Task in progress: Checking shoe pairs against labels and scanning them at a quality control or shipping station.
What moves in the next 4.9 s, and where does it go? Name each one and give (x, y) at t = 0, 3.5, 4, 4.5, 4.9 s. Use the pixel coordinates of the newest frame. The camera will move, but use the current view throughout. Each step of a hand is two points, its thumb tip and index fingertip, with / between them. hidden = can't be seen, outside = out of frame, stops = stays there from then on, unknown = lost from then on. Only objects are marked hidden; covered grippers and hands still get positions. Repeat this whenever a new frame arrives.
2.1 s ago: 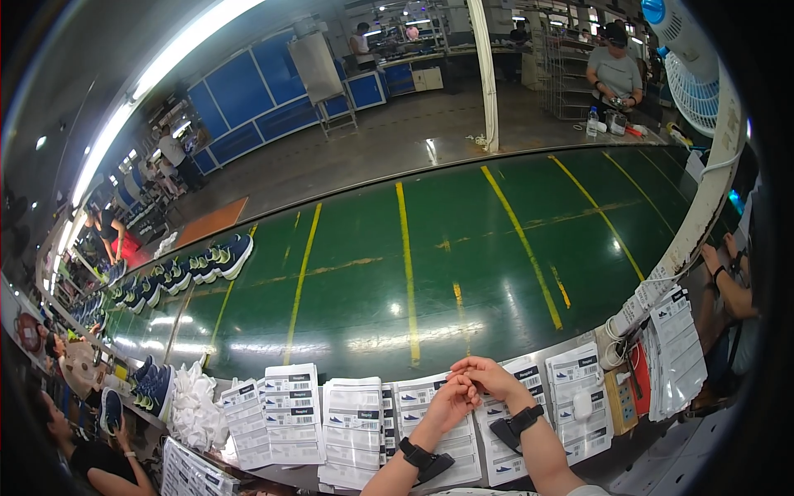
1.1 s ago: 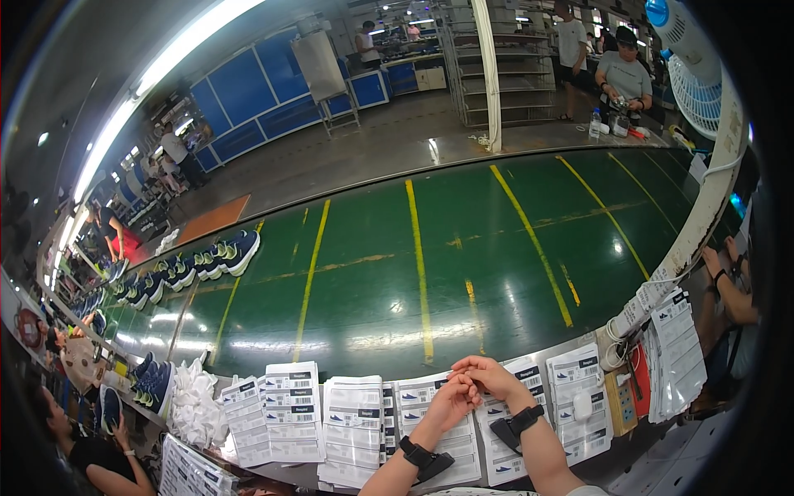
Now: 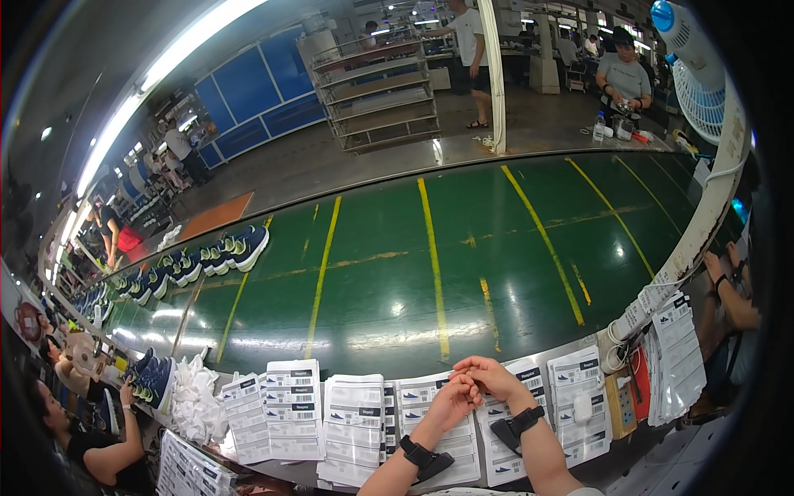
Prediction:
navy sneaker with lime lining (right foot): (253, 248) (253, 248) (253, 248) (253, 248) (312, 233)
navy sneaker with lime lining (left foot): (238, 249) (238, 249) (238, 249) (238, 249) (304, 227)
left hand: (467, 386)/(469, 385) outside (274, 325)/(249, 311) (264, 269)/(257, 239) (274, 262)/(255, 248)
right hand: (466, 373)/(456, 369) (484, 348)/(473, 341) (498, 359)/(487, 351) (517, 367)/(504, 359) (523, 375)/(509, 368)

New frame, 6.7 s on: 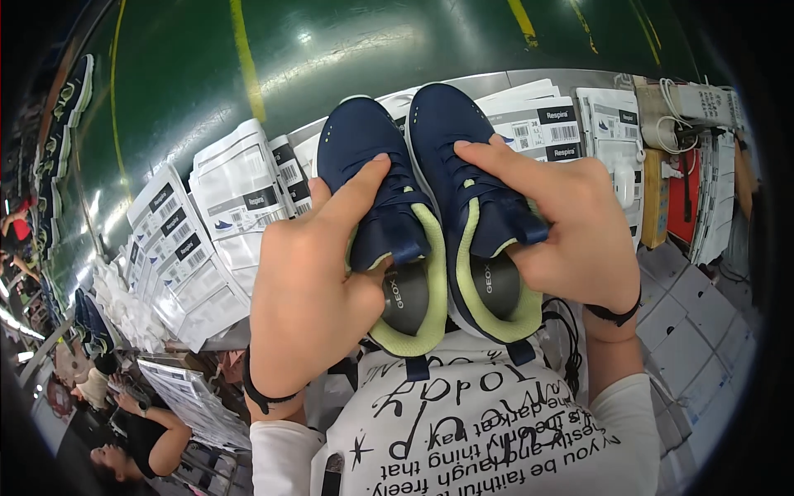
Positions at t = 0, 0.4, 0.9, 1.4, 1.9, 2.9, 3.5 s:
navy sneaker with lime lining (right foot): (469, 205) (448, 164) (505, 211) (586, 159) (543, 202) (232, 18) (232, 18)
navy sneaker with lime lining (left foot): (378, 217) (363, 186) (373, 183) (441, 253) (357, 211) (186, 84) (186, 84)
stack of white shoe label sheets: (242, 211) (242, 211) (242, 211) (242, 211) (242, 211) (242, 211) (231, 291)
left hand: (364, 261)/(384, 176) (374, 257)/(331, 189) (378, 266)/(328, 188) (374, 302)/(354, 224) (374, 219)/(363, 139) (214, 262)/(206, 230) (241, 319)/(252, 319)
right hand: (511, 231)/(471, 154) (500, 231)/(514, 158) (568, 233)/(564, 170) (605, 222)/(608, 196) (618, 217)/(623, 183) (282, 211)/(268, 199) (315, 333)/(303, 338)

